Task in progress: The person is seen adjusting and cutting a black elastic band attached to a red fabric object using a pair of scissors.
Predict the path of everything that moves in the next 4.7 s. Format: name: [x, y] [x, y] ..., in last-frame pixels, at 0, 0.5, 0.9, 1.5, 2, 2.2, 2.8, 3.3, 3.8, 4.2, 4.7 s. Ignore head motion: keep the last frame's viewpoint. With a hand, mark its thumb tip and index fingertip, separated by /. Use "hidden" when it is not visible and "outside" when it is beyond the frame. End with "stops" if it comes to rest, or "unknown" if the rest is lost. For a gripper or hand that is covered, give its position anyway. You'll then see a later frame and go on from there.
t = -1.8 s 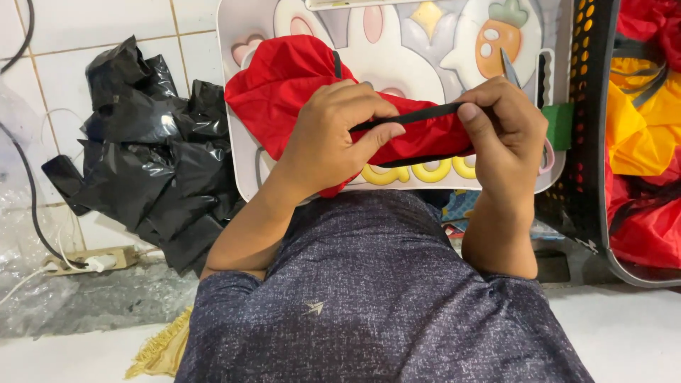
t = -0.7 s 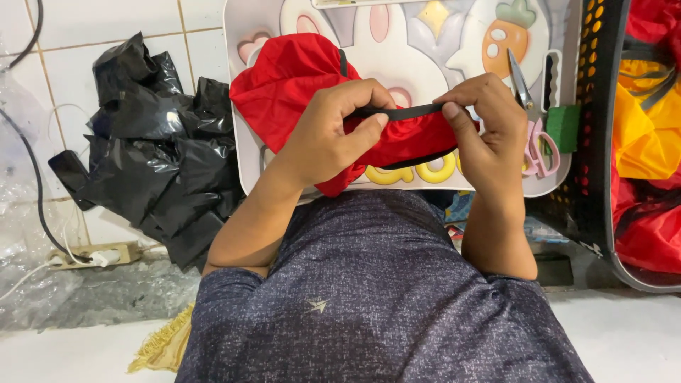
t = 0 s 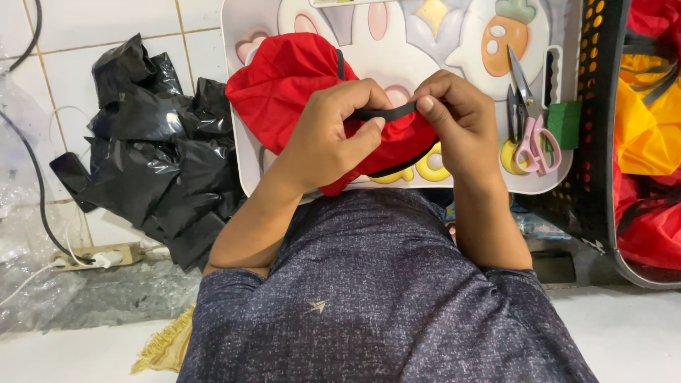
red fabric cover with black elastic trim: [325, 109] [325, 109] [325, 108] [337, 111] [343, 111] [344, 111] [342, 111] [344, 107] [350, 107] stops
left hand: [382, 123]/[394, 121] [384, 119]/[395, 116] [383, 120]/[395, 119] [385, 104]/[385, 103] [367, 101]/[371, 110] [363, 104]/[370, 111] [369, 101]/[373, 110] [348, 90]/[363, 110] [355, 82]/[366, 109] [380, 102]/[384, 126] [388, 110]/[386, 127]
right hand: [419, 98]/[412, 106] [418, 105]/[411, 109] [415, 104]/[408, 108] [433, 104]/[444, 107] [469, 109]/[463, 118] [466, 112]/[461, 122] [455, 106]/[441, 112] [484, 105]/[469, 103] [480, 105]/[476, 111] [458, 105]/[448, 118] [458, 108]/[445, 112]

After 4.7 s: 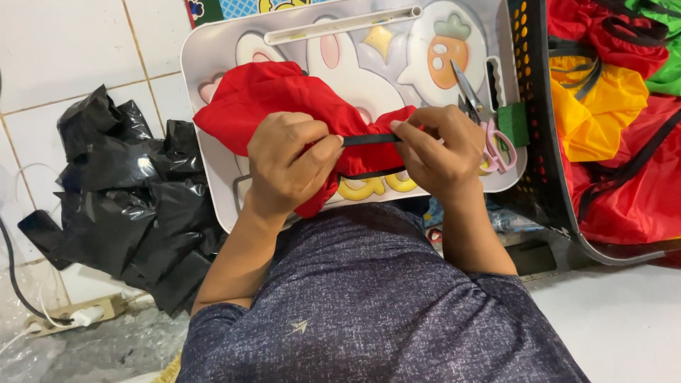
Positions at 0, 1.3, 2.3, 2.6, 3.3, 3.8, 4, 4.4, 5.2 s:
red fabric cover with black elastic trim: [306, 130] [318, 132] [330, 118] [327, 116] [329, 123] [330, 121] [331, 121] [328, 126] [321, 129]
left hand: [338, 129]/[340, 144] [343, 125]/[341, 125] [316, 109]/[319, 109] [317, 114]/[314, 118] [321, 132]/[318, 112] [330, 145]/[329, 136] [329, 146]/[323, 135] [318, 132]/[322, 113] [362, 146]/[369, 128]
right hand: [407, 119]/[395, 123] [403, 126]/[402, 130] [455, 109]/[451, 117] [463, 103]/[459, 113] [468, 98]/[466, 107] [460, 98]/[458, 110] [455, 99]/[456, 110] [438, 106]/[446, 102] [405, 116]/[403, 117]

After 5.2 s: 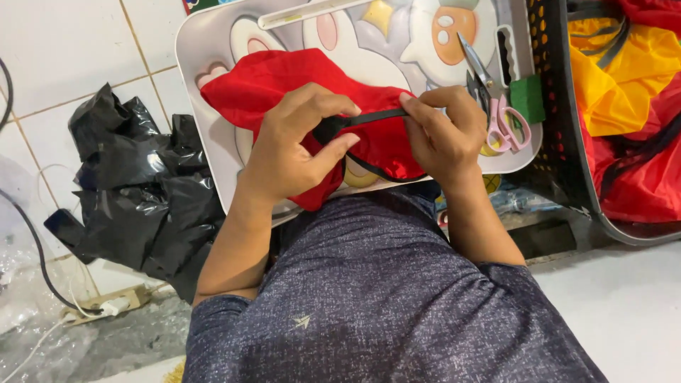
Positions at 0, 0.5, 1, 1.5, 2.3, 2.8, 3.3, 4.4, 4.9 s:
red fabric cover with black elastic trim: [314, 117] [320, 110] [311, 121] [298, 123] [305, 119] [307, 121] [313, 117] [311, 108] [317, 103]
left hand: [356, 133]/[362, 115] [326, 106]/[331, 119] [345, 124]/[348, 114] [350, 132]/[333, 124] [359, 131]/[361, 119] [350, 120]/[352, 120] [333, 112]/[331, 90] [338, 101]/[335, 83] [342, 105]/[333, 96]
right hand: [404, 99]/[401, 101] [442, 90]/[433, 94] [416, 87]/[409, 90] [369, 129]/[370, 125] [379, 126]/[386, 118] [378, 120]/[382, 120] [376, 119]/[388, 93] [366, 113]/[365, 107] [359, 118]/[374, 101]

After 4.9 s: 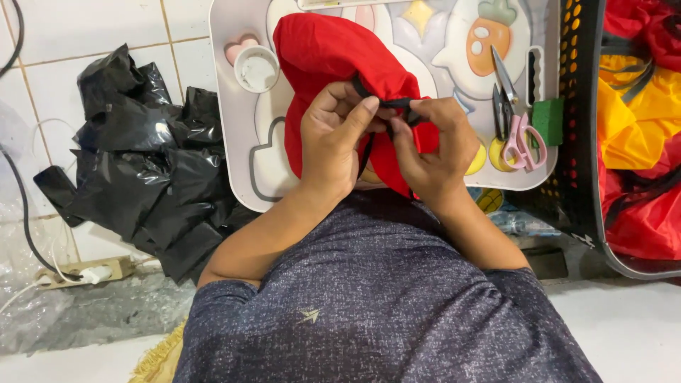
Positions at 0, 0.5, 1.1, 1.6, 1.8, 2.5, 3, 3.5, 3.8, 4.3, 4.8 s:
red fabric cover with black elastic trim: [353, 98] [354, 102] [351, 96] [340, 90] [340, 94] [338, 111] [336, 104] [395, 106] [379, 109] [357, 118] [361, 118]
left hand: [377, 103]/[368, 94] [374, 112]/[353, 102] [376, 109]/[376, 85] [378, 112]/[378, 92] [385, 116]/[394, 102] [378, 103]/[387, 98] [389, 101]/[392, 104] [408, 114]/[403, 115] [393, 104]/[386, 111] [372, 96]/[376, 106] [384, 108]/[391, 115]
right hand: [394, 118]/[413, 103] [416, 110]/[399, 109] [427, 110]/[420, 113] [429, 112]/[441, 114] [430, 113]/[436, 110] [411, 121]/[417, 109] [400, 112]/[409, 97] [408, 120]/[413, 118] [466, 101]/[468, 94] [506, 139]/[517, 140] [497, 137]/[504, 129]

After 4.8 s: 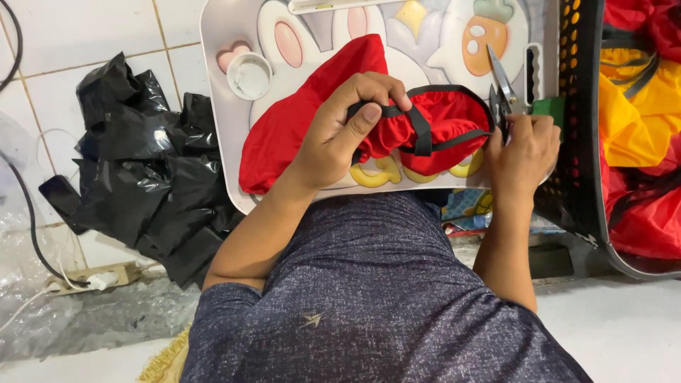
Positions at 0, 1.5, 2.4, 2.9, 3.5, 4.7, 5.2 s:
red fabric cover with black elastic trim: [356, 119] [347, 108] [349, 107] [349, 107] [353, 106] [349, 103] [345, 105]
small black thread snips: [499, 114] [428, 143] [426, 143] [419, 143] [422, 143] [479, 140] [461, 137]
left hand: [379, 109]/[387, 115] [386, 123]/[396, 123] [381, 119]/[391, 122] [379, 120]/[389, 122] [380, 120]/[390, 123] [380, 106]/[378, 101] [379, 100]/[376, 99]
right hand: [500, 131]/[508, 122] [414, 151]/[429, 124] [412, 149]/[425, 126] [407, 146]/[415, 126] [407, 149]/[421, 131] [474, 138]/[489, 128] [515, 157]/[532, 157]

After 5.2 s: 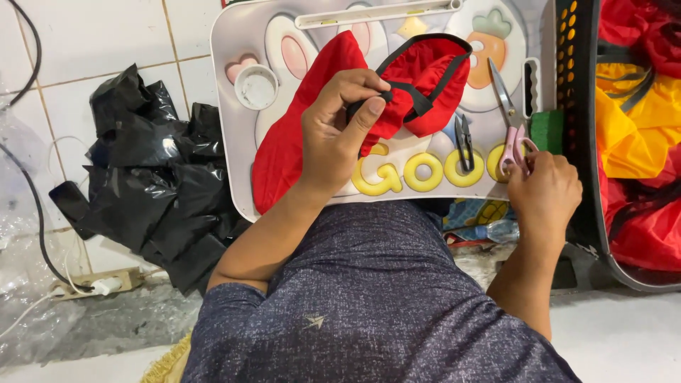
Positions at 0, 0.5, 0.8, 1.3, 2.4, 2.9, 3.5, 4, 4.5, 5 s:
red fabric cover with black elastic trim: [351, 111] [343, 114] [343, 123] [347, 141] [345, 139] stops
pink-handled scissors: [513, 122] [513, 123] [491, 139] [445, 152] [441, 142] [429, 156] [430, 149] [428, 150] [425, 151] [463, 136]
left hand: [383, 107]/[381, 105] [376, 99]/[377, 96] [373, 98]/[387, 93] [373, 98]/[390, 109] [377, 105]/[391, 113] [375, 104]/[392, 109] [378, 106]/[395, 110] [376, 104]/[395, 109] [376, 110]/[392, 114] [377, 111]/[390, 119]
right hand: [514, 167]/[530, 167] [519, 172]/[531, 162] [471, 189]/[482, 160] [439, 185]/[466, 162] [446, 178]/[460, 156] [431, 194]/[453, 169] [460, 176]/[452, 162] [427, 188]/[455, 165] [451, 175]/[450, 169] [453, 171]/[477, 153]

